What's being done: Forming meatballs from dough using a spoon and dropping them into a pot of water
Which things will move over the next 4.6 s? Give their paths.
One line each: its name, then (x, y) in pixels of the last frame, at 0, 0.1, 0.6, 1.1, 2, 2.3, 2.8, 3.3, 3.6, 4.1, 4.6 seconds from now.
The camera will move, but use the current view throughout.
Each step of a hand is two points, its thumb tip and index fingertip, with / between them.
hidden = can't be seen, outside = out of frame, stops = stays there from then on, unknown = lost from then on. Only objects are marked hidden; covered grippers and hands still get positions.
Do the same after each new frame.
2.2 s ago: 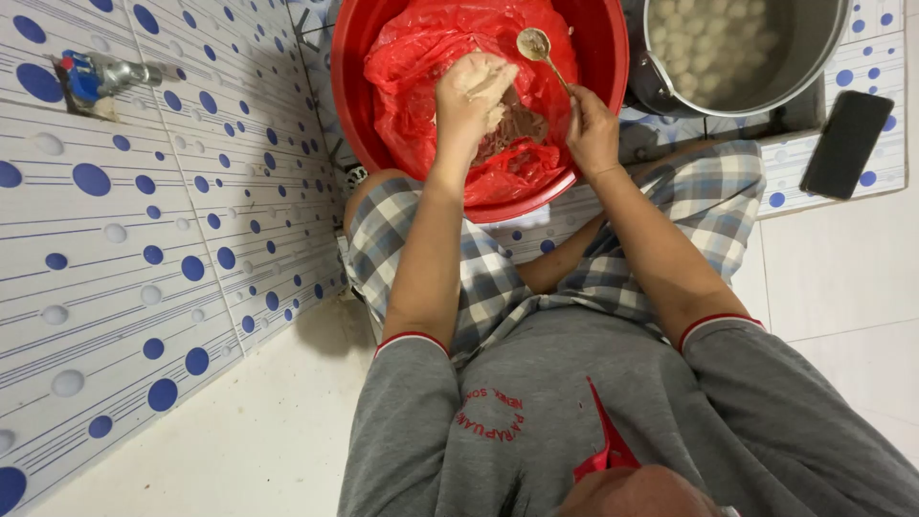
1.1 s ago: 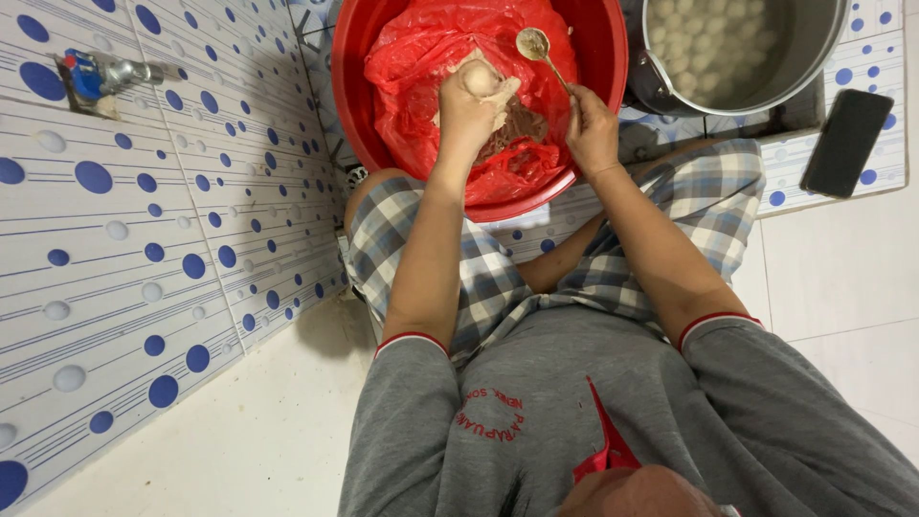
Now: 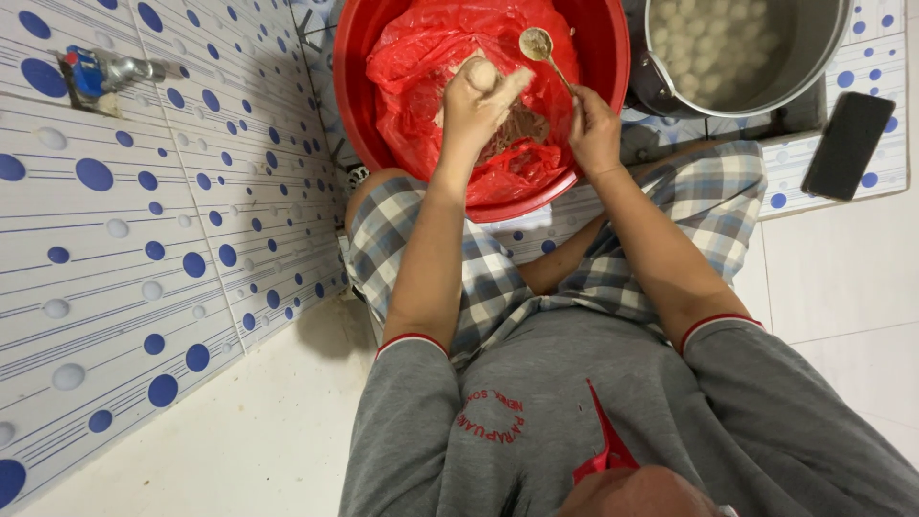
gold long-handled spoon: (550, 59) (552, 58) (536, 53) (526, 87) (712, 55) (722, 60) (594, 87) (539, 114) (537, 115) (528, 125) (530, 137)
lump of beige meatball dough: (484, 83) (484, 83) (490, 89) (485, 93) (493, 93) (490, 96) (496, 94) (500, 97) (489, 97) (489, 96) (487, 86)
round beige meatball: (481, 73) (483, 75) (495, 82) (492, 81) (697, 32) hidden hidden hidden hidden hidden hidden
left hand: (526, 80)/(508, 85) (492, 61)/(492, 98) (533, 96)/(515, 77) (532, 92)/(519, 88) (529, 104)/(515, 114) (528, 107)/(511, 117) (536, 82)/(499, 94) (515, 66)/(511, 73) (503, 69)/(498, 65) (486, 60)/(485, 53) (457, 61)/(494, 59)
right hand: (576, 99)/(571, 86) (581, 98)/(573, 86) (583, 102)/(574, 82) (577, 133)/(563, 110) (742, 84)/(730, 75) (743, 82)/(742, 88) (630, 122)/(617, 123) (573, 142)/(561, 139) (566, 156)/(558, 143) (559, 174)/(553, 150) (585, 167)/(565, 150)

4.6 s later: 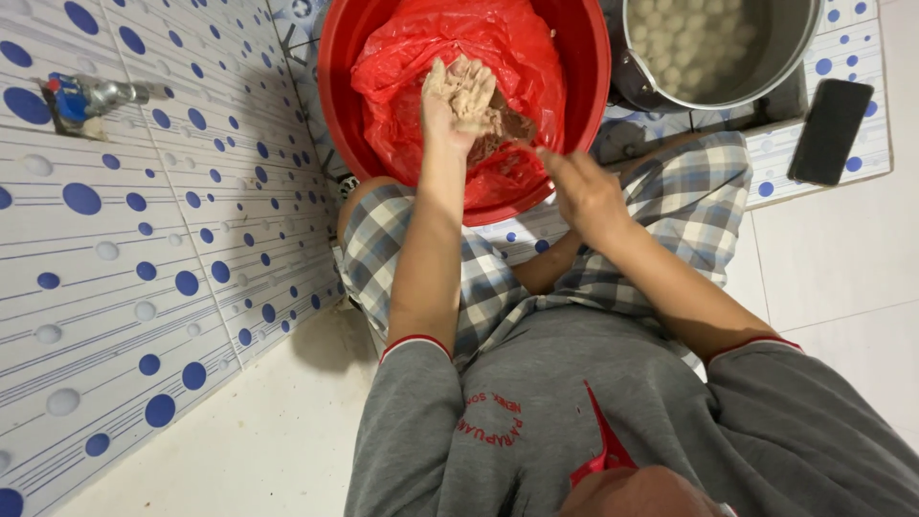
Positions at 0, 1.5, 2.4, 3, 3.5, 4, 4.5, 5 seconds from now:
gold long-handled spoon: (510, 138) (515, 55) (523, 49) stops
left hand: (436, 67)/(472, 63) (453, 42)/(468, 91) (460, 58)/(484, 93) (502, 86)/(483, 96) (501, 86)/(486, 70) (503, 82)/(488, 85) (499, 95)/(491, 83) (474, 60)/(486, 91)
right hand: (566, 164)/(545, 149) (548, 89)/(541, 78) stops

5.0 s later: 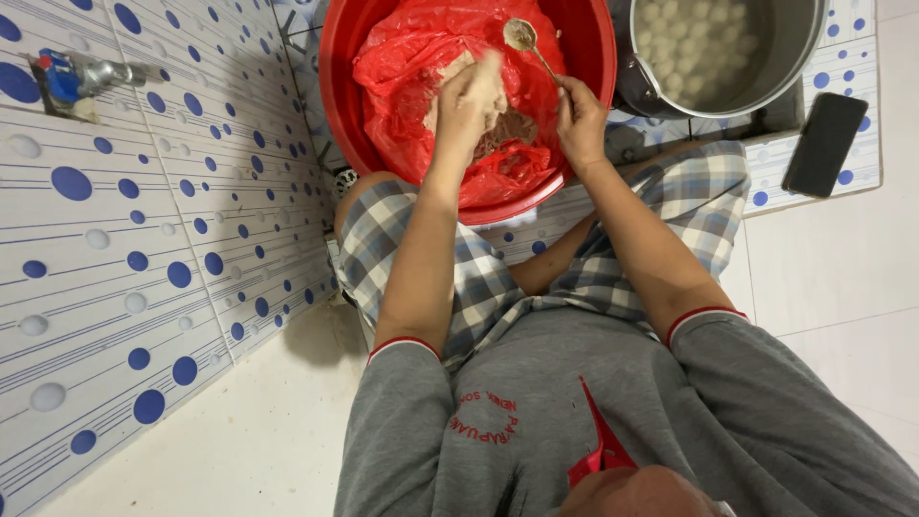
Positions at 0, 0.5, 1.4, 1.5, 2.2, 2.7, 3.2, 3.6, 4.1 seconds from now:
gold long-handled spoon: (534, 50) (534, 50) (533, 46) (526, 56) (519, 105) (698, 44) (707, 40) (689, 29) (693, 29)
lump of beige meatball dough: (478, 88) (476, 90) (477, 96) (476, 95) (468, 96) (478, 95) (478, 88) (459, 99) (462, 104)
round beige meatball: hidden (473, 83) (482, 86) (482, 85) (492, 94) (677, 23) hidden hidden hidden
left hand: (491, 61)/(501, 93) (511, 90)/(491, 103) (529, 95)/(508, 110) (526, 97)/(509, 103) (493, 109)/(494, 104) (503, 94)/(494, 110) (484, 80)/(478, 97) (481, 130)/(480, 124) (467, 129)/(465, 114)
right hand: (563, 89)/(556, 77) (562, 89)/(555, 77) (581, 96)/(572, 81) (581, 110)/(568, 89) (563, 143)/(551, 132) (727, 83)/(714, 71) (733, 69)/(725, 61) (710, 74)/(702, 68) (711, 72)/(704, 64)

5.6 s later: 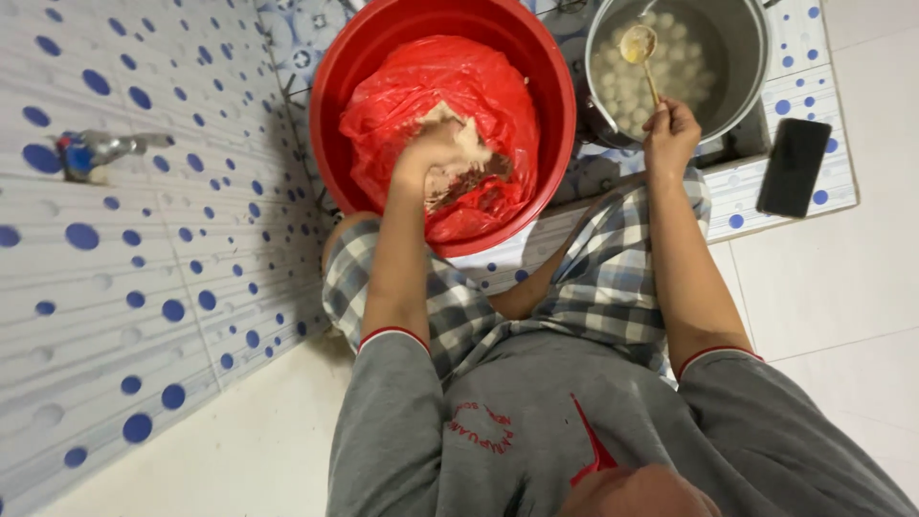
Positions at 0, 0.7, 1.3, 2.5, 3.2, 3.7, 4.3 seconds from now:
gold long-handled spoon: (645, 65) (550, 132) (551, 124) stops
left hand: (478, 169)/(470, 140) (431, 122)/(421, 115) (402, 96)/(416, 90) (460, 130)/(459, 114) (464, 124)/(468, 113) (483, 121)/(464, 120) (483, 126)/(466, 124)
right hand: (662, 102)/(655, 95) (582, 159)/(575, 152) (583, 152)/(574, 146) stops

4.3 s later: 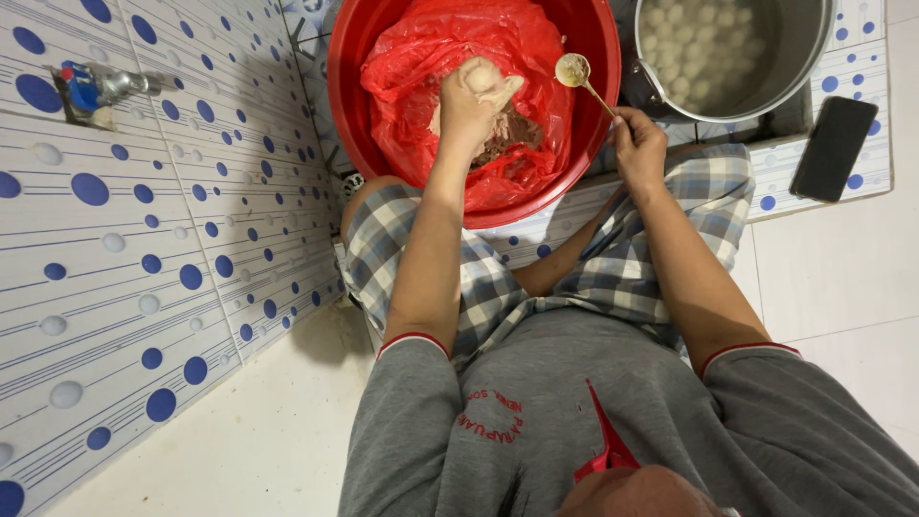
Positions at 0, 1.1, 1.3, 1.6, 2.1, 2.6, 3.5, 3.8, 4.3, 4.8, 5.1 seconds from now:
gold long-handled spoon: (586, 85) (585, 84) (586, 83) (587, 83) (587, 84) (541, 59) (540, 115) (666, 59) (714, 35) (721, 19) (749, 25)
lump of beige meatball dough: (482, 85) (482, 84) (482, 84) (484, 86) (481, 88) (483, 93) (470, 96) (479, 96) (473, 99) (462, 102) (461, 106)
round beige meatball: hidden hidden hidden (484, 78) (487, 80) (490, 83) (514, 102) (648, 35) hidden hidden hidden
left hand: (520, 83)/(501, 80) (510, 68)/(482, 92) (516, 70)/(506, 80) (522, 88)/(504, 81) (514, 69)/(504, 94) (529, 97)/(512, 84) (508, 109)/(511, 103) (506, 115)/(510, 113) (485, 122)/(490, 121) (478, 144)/(470, 120) (478, 150)/(466, 116)
right hand: (618, 118)/(607, 110) (617, 118)/(606, 108) (617, 117)/(607, 109) (617, 117)/(607, 109) (618, 118)/(607, 110) (593, 108)/(580, 90) (585, 132)/(573, 134) (701, 87)/(690, 90) (731, 62)/(726, 54) (735, 56)/(730, 43) (762, 72)/(756, 63)

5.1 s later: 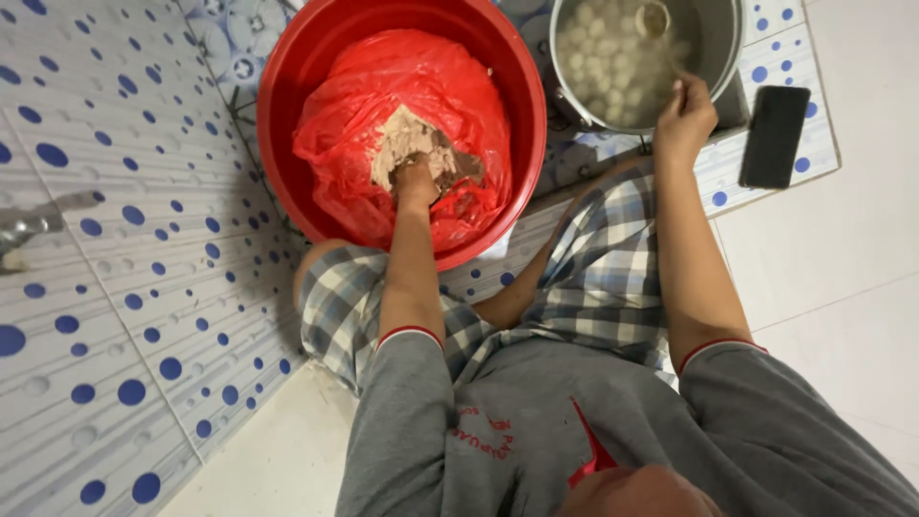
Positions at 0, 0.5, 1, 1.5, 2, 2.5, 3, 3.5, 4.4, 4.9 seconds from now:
gold long-handled spoon: (662, 40) (631, 61) (634, 56) (647, 55) stops
lump of beige meatball dough: (408, 146) (408, 152) (405, 162) (398, 156) (397, 164) (410, 167) (401, 158) (398, 151) (396, 139) (392, 145)
left hand: (432, 186)/(414, 154) (436, 197)/(432, 185) (421, 139)/(420, 145) (368, 122)/(391, 112) (405, 132)/(377, 147) (400, 127)/(417, 152) (425, 145)/(413, 150) (419, 137)/(410, 126) (431, 136)/(413, 118) (399, 128)/(409, 145)
right hand: (683, 84)/(676, 75) (654, 100)/(646, 95) (651, 95)/(644, 89) (664, 96)/(657, 91) stops

